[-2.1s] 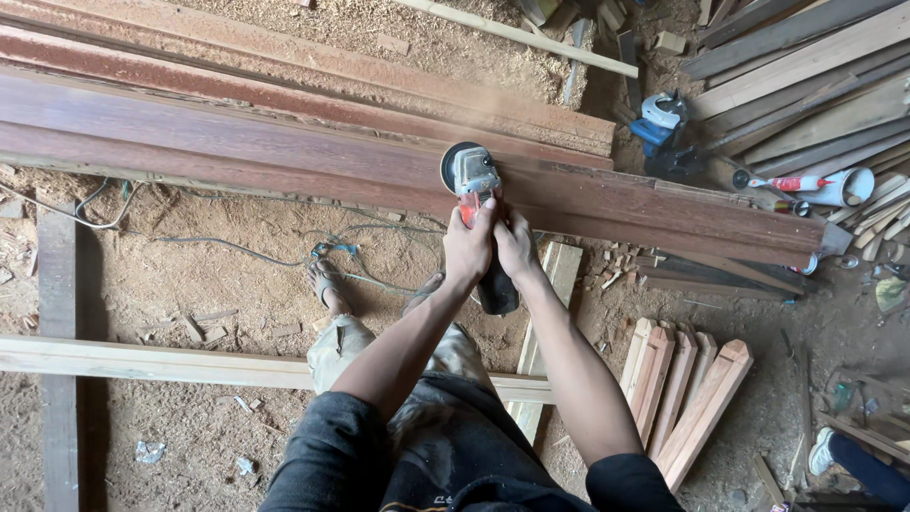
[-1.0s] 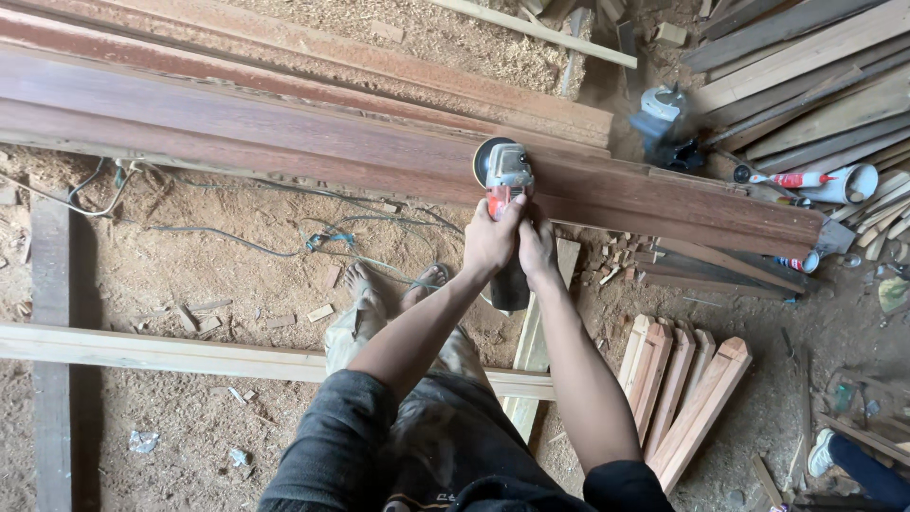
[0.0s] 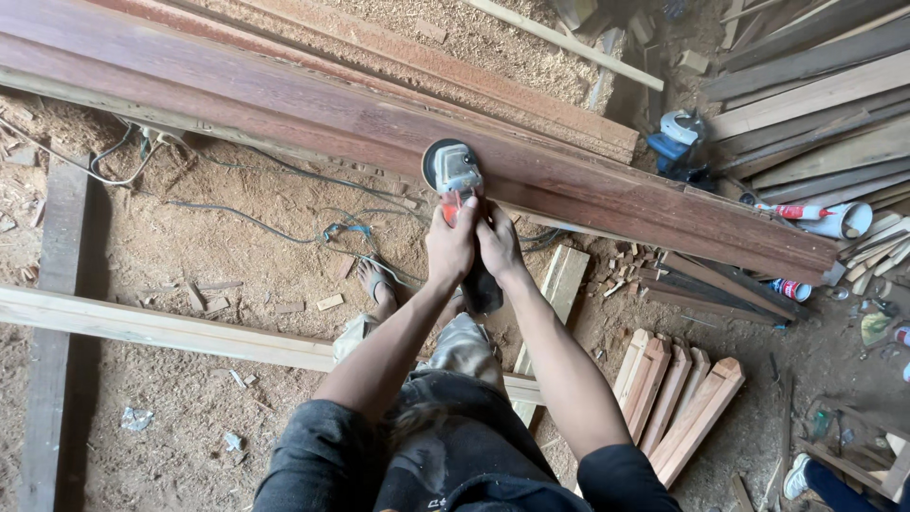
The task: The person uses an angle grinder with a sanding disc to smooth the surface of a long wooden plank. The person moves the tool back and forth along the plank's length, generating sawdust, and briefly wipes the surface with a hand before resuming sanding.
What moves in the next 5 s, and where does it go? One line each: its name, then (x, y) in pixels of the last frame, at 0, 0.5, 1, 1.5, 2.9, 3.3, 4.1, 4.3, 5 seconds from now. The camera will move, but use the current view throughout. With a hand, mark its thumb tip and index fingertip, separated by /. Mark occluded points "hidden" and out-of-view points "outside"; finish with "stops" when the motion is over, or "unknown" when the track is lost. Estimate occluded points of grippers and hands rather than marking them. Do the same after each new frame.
angle grinder with sanding disc: (461, 213) (560, 241) (653, 260) (653, 261) (659, 264) (714, 282) (639, 243) (606, 231) (583, 215)
left hand: (477, 206)/(465, 221) (587, 238)/(561, 251) (691, 260)/(651, 271) (691, 263)/(650, 270) (688, 263)/(653, 271) (756, 286)/(712, 290) (673, 238)/(640, 249) (635, 225)/(607, 238) (607, 207)/(581, 220)
right hand: (474, 213)/(470, 206) (575, 243)/(564, 234) (667, 262)/(650, 253) (667, 264)/(651, 255) (673, 266)/(656, 255) (725, 288)/(710, 276) (650, 239)/(634, 232) (617, 229)/(604, 226) (594, 213)/(583, 208)

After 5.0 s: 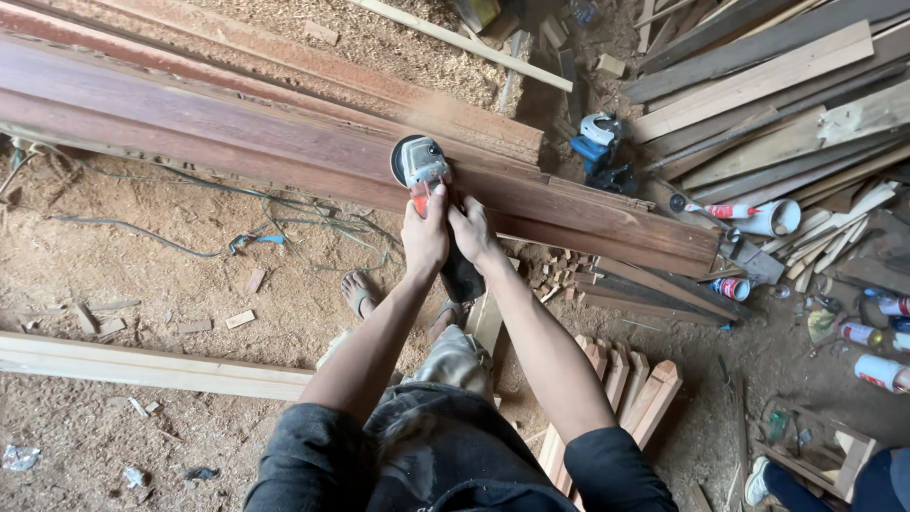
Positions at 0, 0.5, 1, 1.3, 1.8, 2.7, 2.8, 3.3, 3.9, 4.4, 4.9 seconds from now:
angle grinder with sanding disc: (432, 206) (539, 236) (608, 258) (639, 266) (687, 279) (596, 264) (577, 261) (505, 243) (647, 290) (705, 303) (641, 273)
left hand: (445, 195)/(437, 212) (563, 229)/(540, 244) (639, 252)/(607, 266) (673, 265)/(638, 276) (726, 282)/(683, 288) (629, 264)/(598, 275) (608, 258)/(579, 270) (525, 238)/(501, 245) (681, 293)/(645, 300) (749, 309)/(704, 311) (662, 272)/(629, 271)
right hand: (440, 203)/(439, 200) (547, 234)/(538, 233) (620, 253)/(605, 249) (652, 269)/(636, 263) (700, 284)/(679, 279) (608, 264)/(595, 258) (587, 258)/(575, 251) (514, 242)/(506, 236) (661, 292)/(643, 290) (713, 309)/(692, 308) (650, 280)/(641, 273)

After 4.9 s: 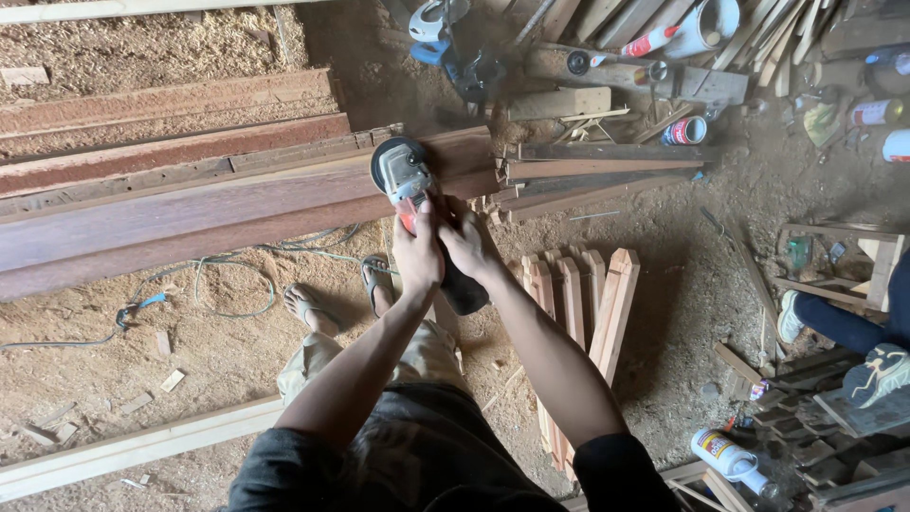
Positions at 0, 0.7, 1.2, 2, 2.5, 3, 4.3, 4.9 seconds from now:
angle grinder with sanding disc: (421, 216) (477, 208) (347, 222) (119, 267) outside outside outside outside
left hand: (427, 210)/(418, 214) (496, 200)/(478, 219) (345, 216)/(359, 230) (63, 269)/(128, 274) outside outside outside outside
right hand: (431, 221)/(430, 212) (497, 203)/(486, 206) (352, 213)/(357, 207) (128, 257)/(158, 241) outside/(18, 264) outside outside outside

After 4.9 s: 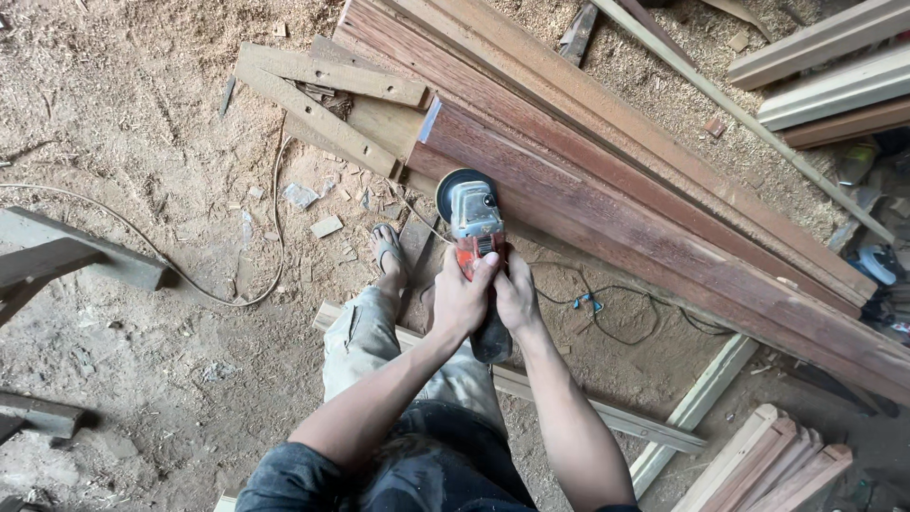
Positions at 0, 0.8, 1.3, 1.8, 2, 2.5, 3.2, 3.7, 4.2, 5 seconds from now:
angle grinder with sanding disc: (479, 255) (461, 251) (441, 247) (434, 238) (441, 240) (523, 282) (455, 247) (430, 236) (506, 274) (534, 283)
left hand: (496, 260)/(473, 265) (477, 261)/(456, 258) (453, 256)/(433, 259) (445, 249)/(428, 248) (453, 253)/(437, 248) (544, 295)/(515, 287) (467, 255)/(449, 255) (442, 240)/(426, 247) (523, 282)/(498, 283) (556, 291)/(527, 290)
right hand: (492, 261)/(482, 256) (475, 251)/(466, 250) (451, 256)/(450, 246) (447, 250)/(445, 240) (455, 253)/(450, 244) (528, 290)/(521, 289) (470, 251)/(466, 243) (445, 240)/(438, 234) (521, 282)/(511, 279) (547, 285)/(536, 278)

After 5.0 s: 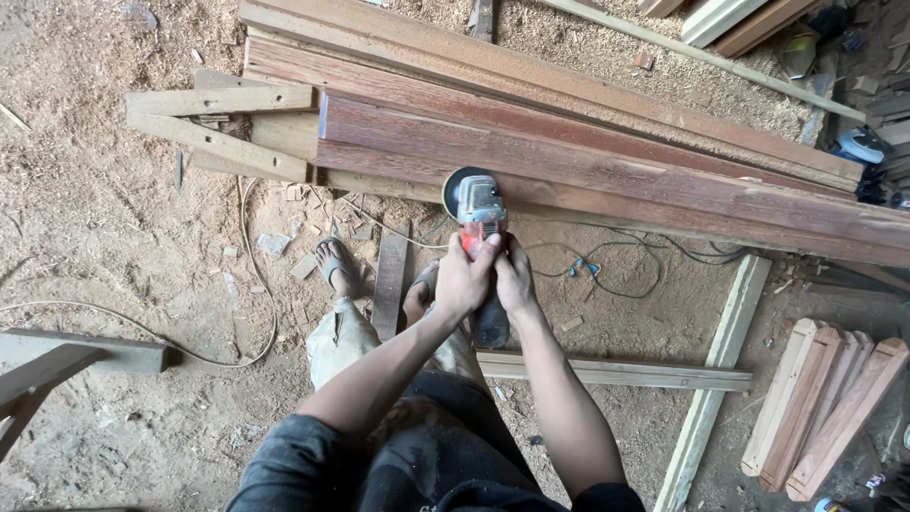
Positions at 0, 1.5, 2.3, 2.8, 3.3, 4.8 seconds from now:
angle grinder with sanding disc: (482, 245) (413, 231) (447, 240) (514, 249) (575, 257) (503, 248)
left hand: (497, 243)/(477, 254) (425, 228)/(414, 240) (459, 236)/(444, 250) (532, 249)/(509, 259) (604, 262)/(569, 269) (522, 247)/(503, 259)
right hand: (496, 244)/(488, 242) (430, 231)/(425, 228) (463, 241)/(456, 237) (527, 250)/(517, 247) (586, 261)/(577, 259) (517, 249)/(508, 248)

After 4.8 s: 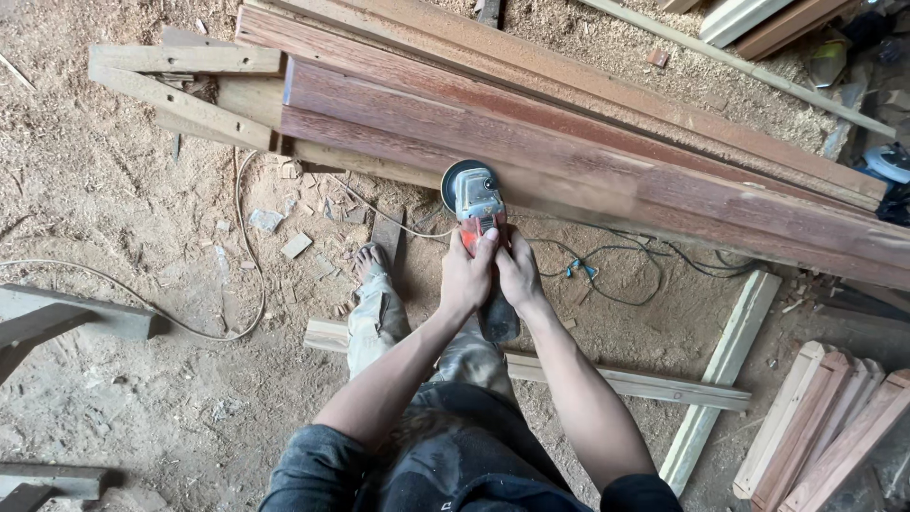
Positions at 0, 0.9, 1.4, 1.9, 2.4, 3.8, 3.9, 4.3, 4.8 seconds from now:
angle grinder with sanding disc: (481, 238) (618, 267) (576, 257) (456, 228) (538, 246) (620, 264) (595, 258) (494, 234) (581, 258)
left hand: (498, 237)/(480, 249) (649, 271)/(613, 278) (601, 258)/(570, 263) (471, 226)/(457, 234) (557, 248)/(536, 257) (649, 268)/(615, 274) (622, 262)/(593, 270) (506, 235)/(491, 243) (603, 261)/(575, 270)
right hand: (496, 239)/(488, 239) (629, 271)/(616, 266) (591, 260)/(579, 256) (474, 241)/(469, 223) (552, 257)/(541, 245) (633, 266)/(619, 266) (608, 261)/(595, 258) (507, 241)/(499, 226) (596, 264)/(583, 256)

